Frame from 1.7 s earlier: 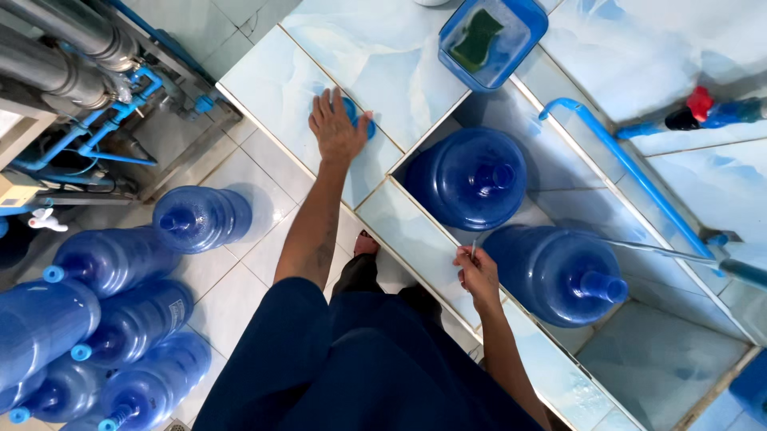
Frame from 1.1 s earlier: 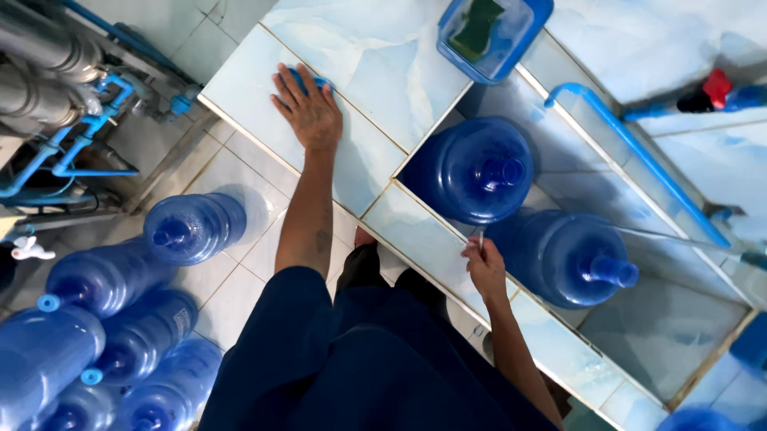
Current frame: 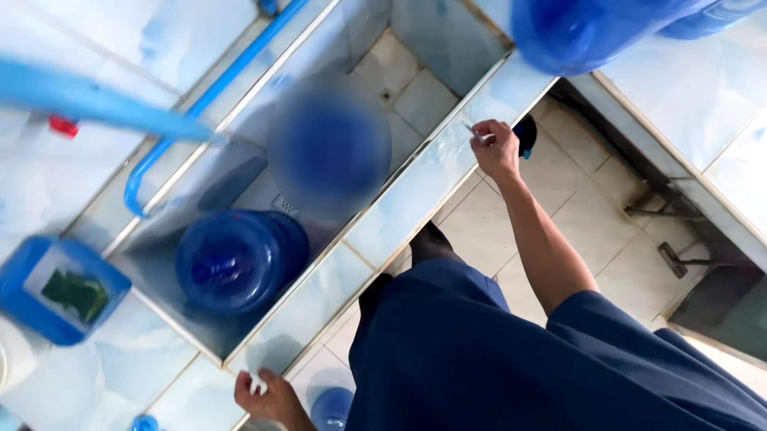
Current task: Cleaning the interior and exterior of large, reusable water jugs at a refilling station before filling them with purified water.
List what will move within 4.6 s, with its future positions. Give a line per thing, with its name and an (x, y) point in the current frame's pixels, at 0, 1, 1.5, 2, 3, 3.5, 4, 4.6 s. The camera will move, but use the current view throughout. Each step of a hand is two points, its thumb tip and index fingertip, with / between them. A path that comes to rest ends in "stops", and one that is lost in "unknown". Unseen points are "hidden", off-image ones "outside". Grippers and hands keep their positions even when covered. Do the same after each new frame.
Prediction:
blue pipe with a hooked end: (216, 86) (216, 86) (216, 86) (216, 86) (216, 86) (216, 86) (216, 86) (265, 101)
yellow and green sponge: hidden hidden hidden outside (316, 151) stops
small thin metal blade: (473, 132) (503, 106) stops
right hand: (474, 140)/(473, 131) outside outside outside (332, 142)/(318, 151) (324, 150)/(315, 146) (252, 104)/(232, 87) (323, 95)/(326, 85)

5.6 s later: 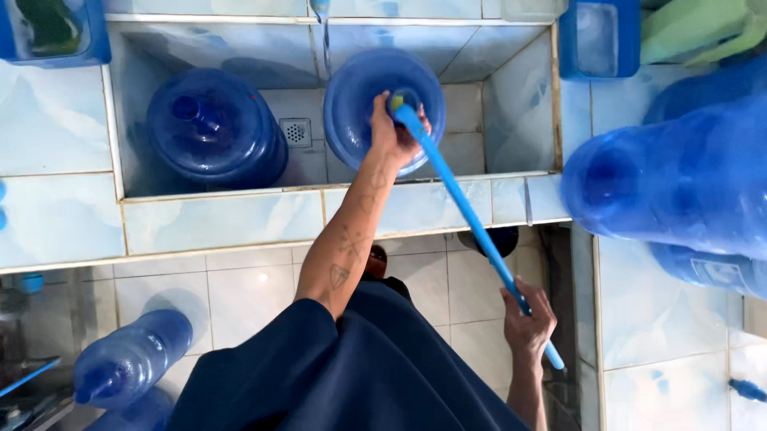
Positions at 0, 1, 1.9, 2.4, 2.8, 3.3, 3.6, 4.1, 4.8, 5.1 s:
large blue water jug with red lettering and a white label: (383, 110) (424, 115) (434, 128) (442, 128) (432, 130) (445, 127) (445, 127) (431, 125) (437, 129) (437, 126)
blue pipe with a hooked end: (470, 218) (460, 284) (435, 262) (434, 229) (430, 235) (434, 240) (432, 240) (423, 244) (411, 248) (413, 240)
yellow and green sponge: (397, 103) hidden hidden (442, 86) (435, 94) (424, 87) (451, 92) (422, 93) (388, 74) (396, 81)
left hand: (385, 92)/(415, 106) (473, 229)/(462, 229) (461, 252)/(453, 253) (453, 259)/(447, 261) (455, 271)/(451, 267) (453, 266)/(447, 268) (452, 270)/(448, 273) (449, 267)/(443, 267) (441, 270)/(437, 267) (439, 274)/(436, 273)
right hand: (504, 289)/(515, 280) (458, 311)/(460, 301) (440, 299)/(430, 290) (427, 282)/(420, 281) (428, 290)/(420, 293) (429, 297)/(423, 294) (428, 297)/(421, 299) (422, 297)/(415, 300) (413, 303)/(407, 307) (412, 298)/(409, 302)

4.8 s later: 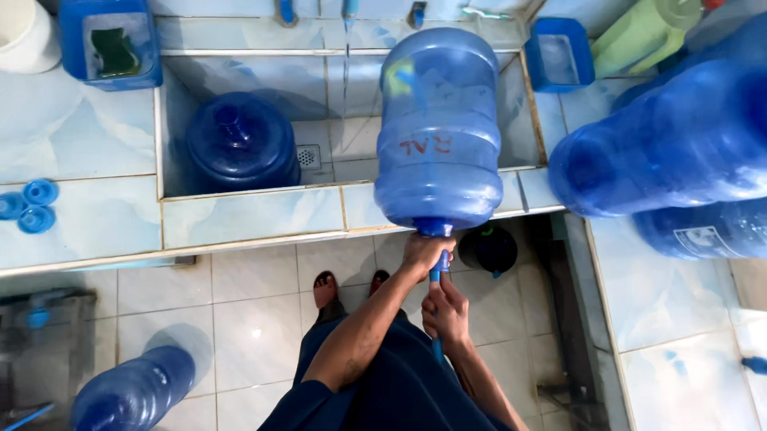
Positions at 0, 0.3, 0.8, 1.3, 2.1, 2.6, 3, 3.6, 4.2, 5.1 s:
blue pipe with a hooked end: (428, 221) (428, 217) (431, 225) (437, 226) (428, 222) (431, 212) (432, 206) (446, 232) (443, 229) (443, 238)
yellow and green sponge: (399, 79) (405, 86) (399, 93) (407, 92) (415, 86) (405, 69) (409, 55) (450, 90) (412, 91) (401, 110)
right hand: (432, 277)/(428, 282) (431, 275)/(428, 279) (436, 281)/(436, 273) (438, 284)/(440, 276) (428, 281)/(423, 282) (426, 284)/(422, 281) (428, 282)/(423, 285) (441, 303)/(449, 279) (445, 302)/(455, 277) (451, 321)/(461, 288)

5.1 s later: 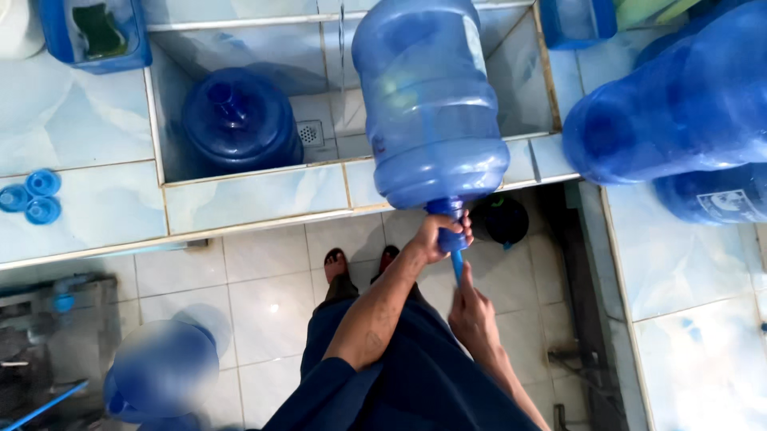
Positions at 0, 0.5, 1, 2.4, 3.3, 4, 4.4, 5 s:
large blue water jug with red lettering and a white label: (428, 101) (434, 106) (443, 108) (442, 120) (443, 114) (416, 113) (415, 109) (431, 103)
blue pipe with a hooked end: (447, 215) (451, 213) (455, 213) (474, 245) (467, 244) (451, 237) stops
yellow and green sponge: (399, 81) (403, 79) (406, 88) (417, 143) (445, 96) (434, 91) (431, 87) (420, 92)
left hand: (463, 226)/(465, 216) (469, 236)/(471, 222) (484, 217)/(480, 212) (490, 231)/(473, 228) (484, 228)/(475, 225) (465, 229)/(457, 224) (469, 220)/(462, 221) (459, 217)/(448, 218)
right hand: (457, 299)/(467, 266) (463, 305)/(471, 273) (467, 304)/(472, 276) (474, 269)/(480, 262) (481, 266)/(461, 278) (463, 265)/(447, 286) (461, 262)/(448, 286) (455, 259)/(441, 284)

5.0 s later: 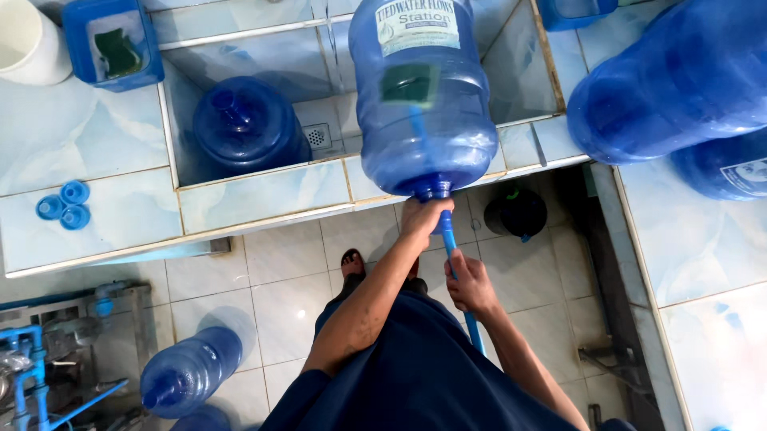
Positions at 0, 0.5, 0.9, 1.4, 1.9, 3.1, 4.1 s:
large blue water jug with red lettering and a white label: (422, 93) (408, 97) (406, 97) (409, 91) (408, 93) (408, 83) (425, 80)
blue pipe with a hooked end: (446, 225) (453, 245) (457, 246) (452, 240) (444, 245) (448, 233) (460, 234)
yellow and green sponge: (410, 84) (380, 116) (390, 117) (388, 106) (394, 113) (420, 100) (459, 102)
left hand: (458, 205)/(448, 208) (457, 208)/(452, 214) (458, 208)/(454, 212) (460, 203)/(449, 206) (459, 197)/(448, 200) (456, 179)/(446, 183) (468, 183)/(466, 181)
right hand: (455, 248)/(443, 273) (460, 258)/(454, 284) (463, 262)/(459, 287) (456, 258)/(453, 286) (455, 263)/(450, 291) (453, 271)/(460, 296) (468, 259)/(461, 280)

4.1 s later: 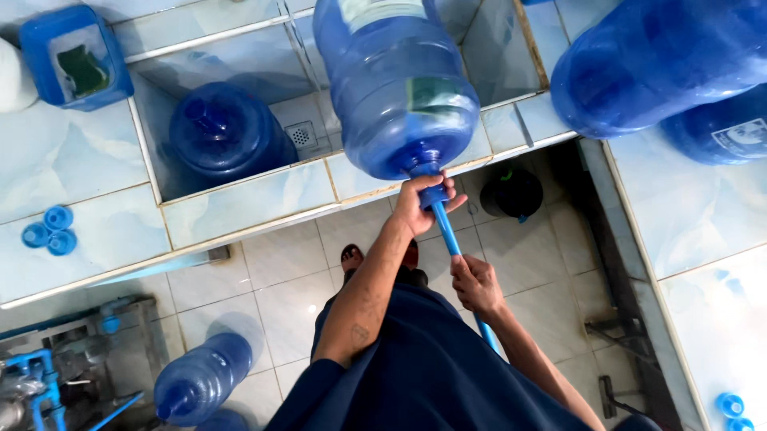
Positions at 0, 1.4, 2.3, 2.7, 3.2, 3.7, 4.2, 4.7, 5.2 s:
large blue water jug with red lettering and a white label: (395, 77) (360, 82) (364, 81) (368, 84) (375, 72) (380, 75) (378, 72) (367, 75) (358, 83)
blue pipe with a hooked end: (447, 230) (434, 226) (440, 240) (441, 246) (437, 241) (445, 251) (443, 245) (461, 240) (479, 244)
yellow and green sponge: (434, 96) (381, 107) (387, 123) (394, 130) (410, 110) (402, 125) (412, 112) (405, 117) (371, 143)
left hand: (449, 177)/(448, 176) (432, 166)/(420, 168) (435, 177)/(424, 174) (441, 173)/(430, 176) (431, 176)/(423, 169) (435, 171)/(433, 169) (440, 173)/(429, 178) (436, 163)/(433, 158) (440, 134)/(435, 139)
right hand: (457, 255)/(453, 276) (442, 257)/(452, 276) (448, 267)/(456, 284) (451, 269)/(459, 287) (445, 268)/(449, 289) (451, 276)/(458, 294) (451, 275)/(458, 297) (470, 274)/(481, 286) (493, 270)/(482, 290)

